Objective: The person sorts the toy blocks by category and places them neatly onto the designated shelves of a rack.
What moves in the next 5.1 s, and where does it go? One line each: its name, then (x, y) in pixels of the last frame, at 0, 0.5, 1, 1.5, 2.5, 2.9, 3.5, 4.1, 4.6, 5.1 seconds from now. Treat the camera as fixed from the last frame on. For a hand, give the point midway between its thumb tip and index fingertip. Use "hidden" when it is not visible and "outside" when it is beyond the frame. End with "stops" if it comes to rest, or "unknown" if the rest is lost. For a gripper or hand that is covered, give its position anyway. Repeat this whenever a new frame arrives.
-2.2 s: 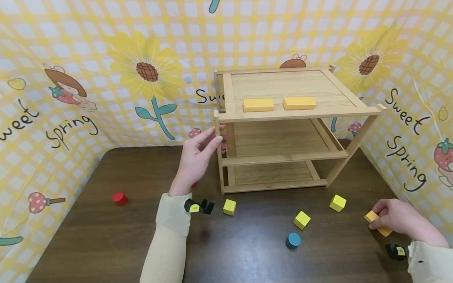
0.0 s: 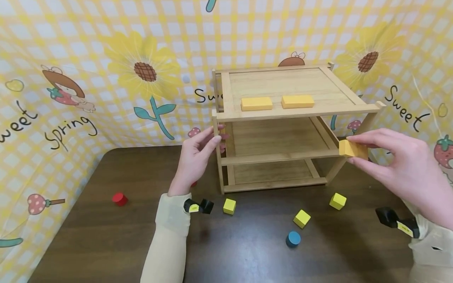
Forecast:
orange rectangular block: (353, 150) (352, 131) (352, 120) (353, 106) (341, 94) (338, 96) (334, 99) stops
right hand: (342, 152) (339, 130) (342, 123) (340, 108) (327, 94) (322, 95) (321, 97) (325, 91) (333, 85) (339, 86)

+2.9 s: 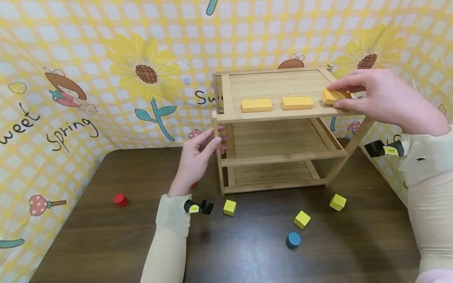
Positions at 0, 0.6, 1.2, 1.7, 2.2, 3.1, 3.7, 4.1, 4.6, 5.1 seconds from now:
right hand: (321, 97) (320, 99) (324, 92) (332, 87) (338, 88) (341, 109) (329, 137) (323, 153) (316, 169) (307, 181)

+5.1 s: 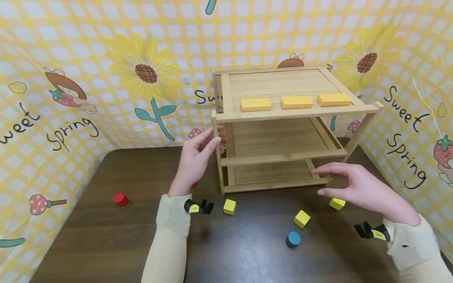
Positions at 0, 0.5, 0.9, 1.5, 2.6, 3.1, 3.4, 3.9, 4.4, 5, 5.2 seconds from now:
yellow cube: (302, 219) (302, 219) (302, 219) (302, 218) (300, 217) (300, 216) (300, 216) (299, 214) (298, 205) (292, 195) (290, 192)
right hand: (307, 181) (305, 190) (300, 200) (294, 213) (293, 215) (293, 214) (293, 215) (293, 212) (292, 204) (287, 195) (285, 192)

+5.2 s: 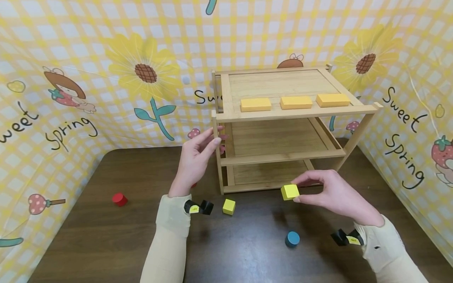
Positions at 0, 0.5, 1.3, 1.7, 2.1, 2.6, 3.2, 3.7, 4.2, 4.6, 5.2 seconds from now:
yellow cube: (290, 192) (286, 183) (276, 170) (272, 165) (267, 160) (261, 156) (256, 149) stops
right hand: (285, 192) (281, 182) (273, 171) (268, 165) (263, 160) (257, 155) (251, 148) (248, 146) (247, 146) (248, 146) (252, 148)

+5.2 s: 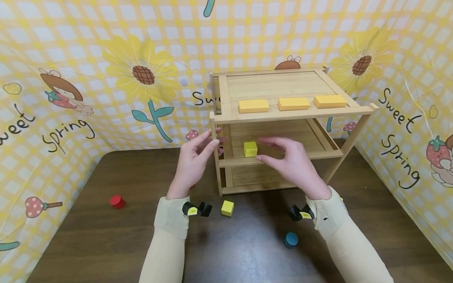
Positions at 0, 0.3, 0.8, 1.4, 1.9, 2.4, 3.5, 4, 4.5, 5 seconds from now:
right hand: (250, 149) (253, 152) (254, 161) (267, 169) (281, 170) (292, 172) (310, 175) (318, 177) (322, 180) (324, 185)

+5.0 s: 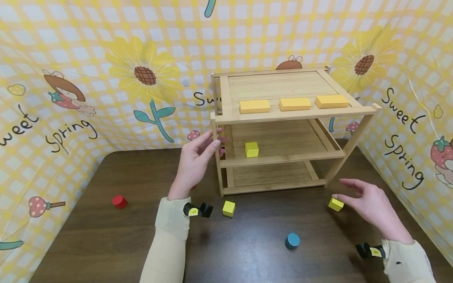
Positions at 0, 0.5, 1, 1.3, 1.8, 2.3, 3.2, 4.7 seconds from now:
yellow cube: (335, 204) (335, 204) (337, 203) (337, 202) (335, 199) (333, 196) (328, 188) (321, 178)
right hand: (326, 186) (327, 196) (328, 201) (328, 202) (327, 199) (325, 195) (321, 187) (314, 178)

